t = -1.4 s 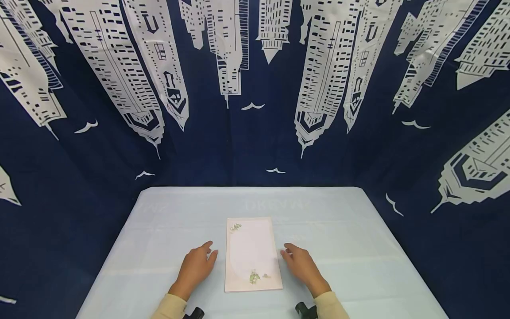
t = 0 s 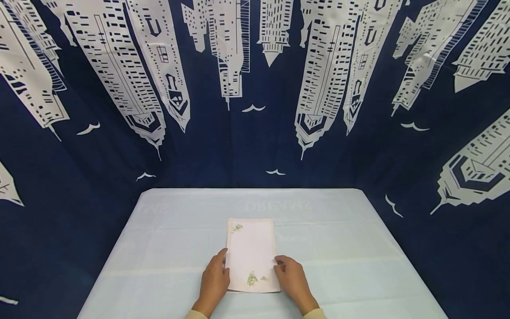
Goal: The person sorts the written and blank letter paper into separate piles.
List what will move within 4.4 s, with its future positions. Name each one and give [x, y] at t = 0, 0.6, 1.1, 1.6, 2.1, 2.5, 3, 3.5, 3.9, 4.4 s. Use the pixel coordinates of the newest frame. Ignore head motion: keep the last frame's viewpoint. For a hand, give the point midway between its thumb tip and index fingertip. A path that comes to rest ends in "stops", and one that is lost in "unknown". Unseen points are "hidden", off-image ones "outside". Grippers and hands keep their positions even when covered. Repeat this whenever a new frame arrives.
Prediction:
blank floral letter paper: [252, 253] [249, 252] [219, 247] [191, 253] stops
left hand: [233, 260] [227, 262] [199, 261] [167, 266] [162, 269] [168, 266] [210, 255] [231, 248] [237, 250] [237, 251]
right hand: [280, 263] [277, 263] [247, 253] [218, 260] [216, 262] [229, 254] [271, 246] [283, 249] stops

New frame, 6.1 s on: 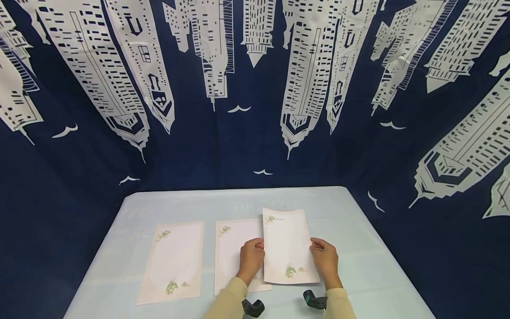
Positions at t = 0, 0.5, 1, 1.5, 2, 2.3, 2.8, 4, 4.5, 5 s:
written floral letter paper: [288, 245] [297, 249] stops
blank floral letter paper: [240, 253] [240, 253] [240, 253] [240, 253] [240, 253] [240, 253] [240, 253] [240, 253] [237, 250] [219, 249]
left hand: [268, 246] [279, 251] [280, 258] [279, 258] [266, 246] [249, 243] [227, 242] [223, 247] [218, 248] [199, 247]
right hand: [318, 244] [327, 246] [329, 249] [330, 252] [320, 249] [308, 247] [283, 246] [269, 249] [268, 246] [250, 244]

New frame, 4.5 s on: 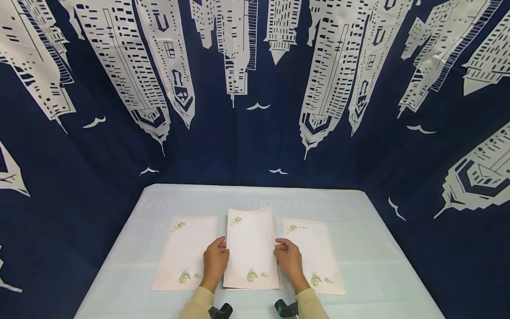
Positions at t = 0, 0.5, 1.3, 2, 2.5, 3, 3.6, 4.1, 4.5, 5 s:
blank floral letter paper: [251, 248] [233, 245] [197, 247] [189, 249] stops
left hand: [232, 244] [214, 242] [177, 246] [167, 249] [164, 249] [192, 244] [227, 246] [237, 247] [239, 248] [233, 247]
right hand: [281, 246] [264, 243] [227, 244] [220, 246] [221, 247] [241, 239] [276, 243] [281, 249] stops

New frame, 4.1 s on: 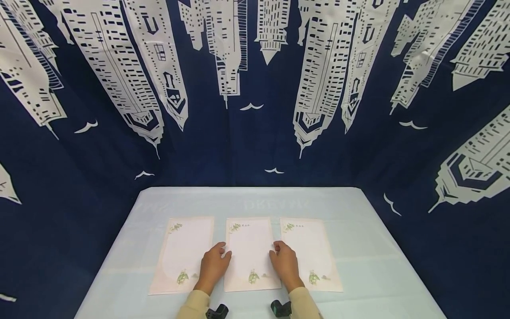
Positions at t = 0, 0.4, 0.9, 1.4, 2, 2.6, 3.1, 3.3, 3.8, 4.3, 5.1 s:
written floral letter paper: [250, 253] [249, 251] [247, 253] [252, 251] [277, 248] [298, 250] [304, 248] [304, 250] stops
left hand: [234, 248] [235, 249] [230, 248] [233, 246] [257, 243] [277, 245] [286, 253] [290, 253] [292, 252] [289, 248] [250, 242]
right hand: [278, 248] [277, 249] [278, 247] [283, 244] [309, 244] [331, 247] [336, 244] [336, 246] [337, 248] [328, 247] [290, 249]

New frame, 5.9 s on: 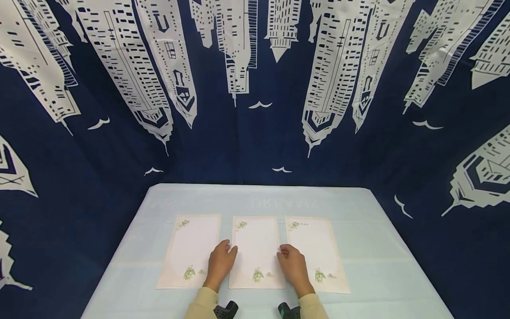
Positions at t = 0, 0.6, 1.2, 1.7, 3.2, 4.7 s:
blank floral letter paper: [256, 251] [256, 248] [255, 251] [245, 248] [195, 248] [191, 249]
left hand: [238, 244] [240, 245] [235, 245] [225, 245] [173, 247] [206, 245]
right hand: [285, 250] [284, 251] [286, 249] [277, 246] [222, 247] [252, 245]

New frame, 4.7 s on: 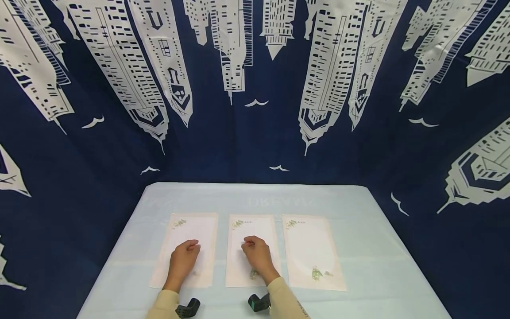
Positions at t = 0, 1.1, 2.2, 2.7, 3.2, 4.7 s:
written floral letter paper: [253, 249] [253, 249] [254, 245] [271, 242] [294, 244] [310, 251]
left hand: [203, 244] [236, 246] [236, 246] [251, 245] [274, 245] [287, 246]
right hand: [249, 243] [281, 248] [284, 246] [302, 245] [325, 247] [342, 249]

